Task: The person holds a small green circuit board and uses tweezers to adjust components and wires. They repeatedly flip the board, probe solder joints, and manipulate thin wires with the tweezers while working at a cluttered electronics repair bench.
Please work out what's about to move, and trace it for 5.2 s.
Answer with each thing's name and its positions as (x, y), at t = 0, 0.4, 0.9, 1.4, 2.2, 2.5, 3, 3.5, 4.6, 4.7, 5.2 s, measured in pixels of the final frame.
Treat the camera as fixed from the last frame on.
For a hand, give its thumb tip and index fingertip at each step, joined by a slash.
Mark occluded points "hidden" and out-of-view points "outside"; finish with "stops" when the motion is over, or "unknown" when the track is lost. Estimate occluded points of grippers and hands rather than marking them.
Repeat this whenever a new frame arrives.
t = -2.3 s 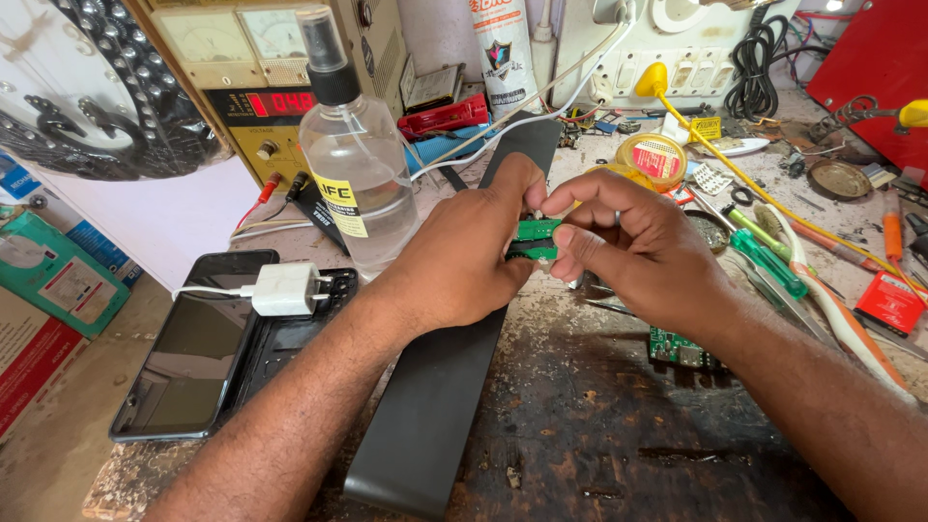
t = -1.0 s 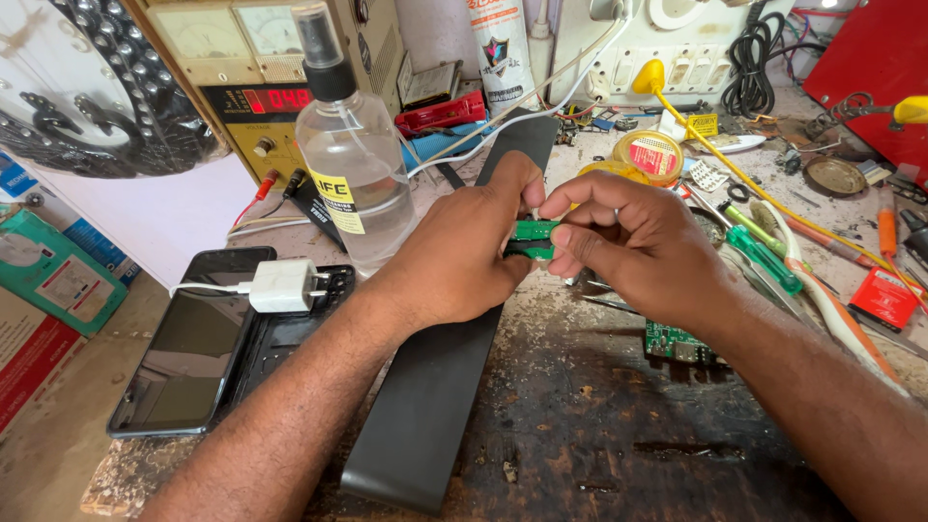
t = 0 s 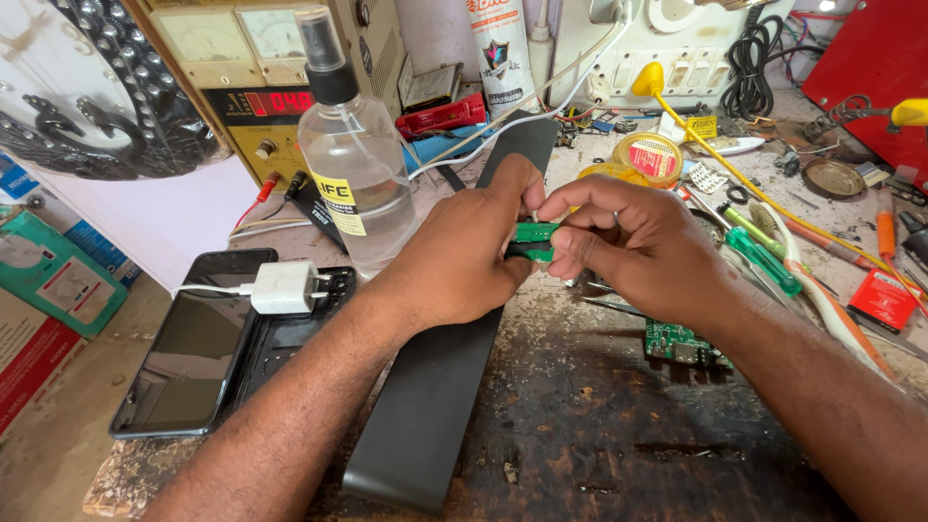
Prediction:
green circuit board with red and black wires: (532, 239) (533, 239) (534, 239) (534, 236) (553, 226) (556, 231) (566, 221) (566, 220) (558, 226) (560, 227) (559, 234)
left hand: (520, 264)/(526, 196) (522, 263)/(528, 196) (522, 263)/(528, 196) (532, 265)/(536, 184) (566, 275)/(577, 158) (569, 283)/(577, 139) (526, 232)/(544, 179) (518, 211)/(523, 206) (512, 211)/(515, 208) (512, 210)/(521, 207) (518, 209)/(525, 205)
right hand: (570, 243)/(549, 218) (563, 240)/(546, 220) (571, 240)/(549, 217) (565, 235)/(548, 215) (591, 197)/(562, 185) (588, 215)/(555, 181) (594, 217)/(566, 191) (590, 216)/(562, 192) (579, 234)/(558, 200) (580, 233)/(558, 200) (580, 238)/(563, 207)

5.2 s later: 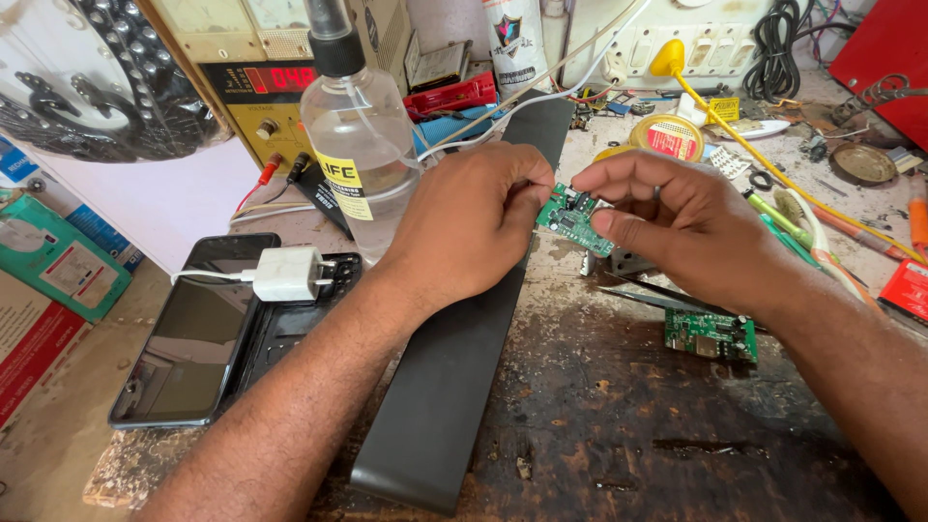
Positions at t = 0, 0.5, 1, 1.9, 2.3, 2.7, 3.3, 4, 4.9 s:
green circuit board with red and black wires: (576, 220) (575, 227) (572, 223) (573, 223) (575, 225) (578, 236) (582, 255) (588, 255) (585, 215)
green circuit board with push buttons: (710, 336) (710, 336) (710, 336) (710, 336) (710, 336) (710, 336) (700, 323) (658, 254) (643, 231)
left hand: (533, 192)/(541, 188) (536, 195)/(538, 191) (538, 189)/(537, 187) (543, 188)/(538, 185) (540, 193)/(538, 191) (548, 203)/(547, 198) (555, 221)/(567, 214) (563, 233)/(571, 217) (538, 187)/(556, 177)
right hand: (597, 224)/(579, 191) (600, 232)/(575, 197) (597, 230)/(576, 193) (599, 231)/(575, 191) (605, 230)/(579, 194) (600, 243)/(580, 206) (701, 365)/(683, 284) (651, 250)/(639, 220) (650, 231)/(631, 209)

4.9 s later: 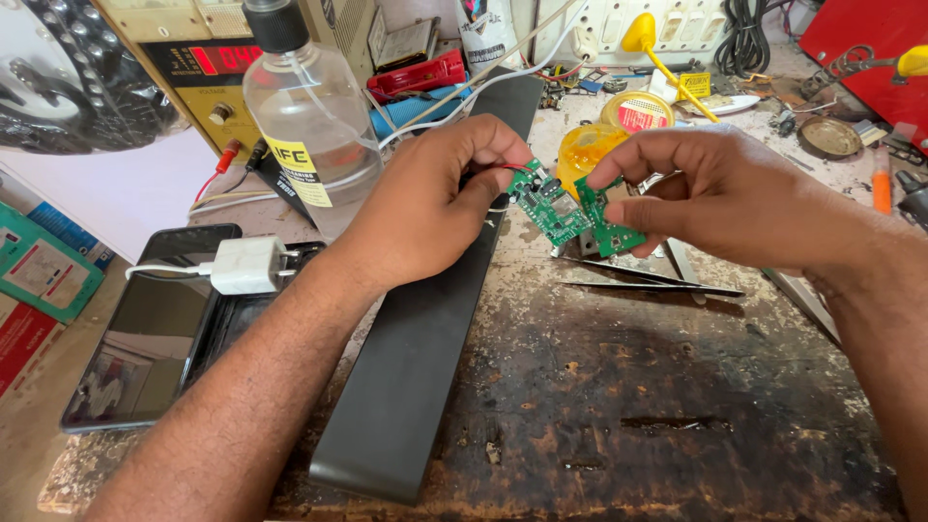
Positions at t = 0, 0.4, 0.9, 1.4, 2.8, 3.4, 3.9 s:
green circuit board with red and black wires: (550, 203) (538, 196) (530, 208) (531, 211) (544, 194) stops
green circuit board with push buttons: (609, 218) (587, 228) (562, 244) (561, 244) (561, 259) stops
right hand: (618, 218)/(600, 196) (578, 265)/(560, 207) (532, 278)/(547, 226) (529, 277)/(544, 220) (560, 237)/(544, 240) (561, 236)/(547, 242) (556, 248)/(547, 198)

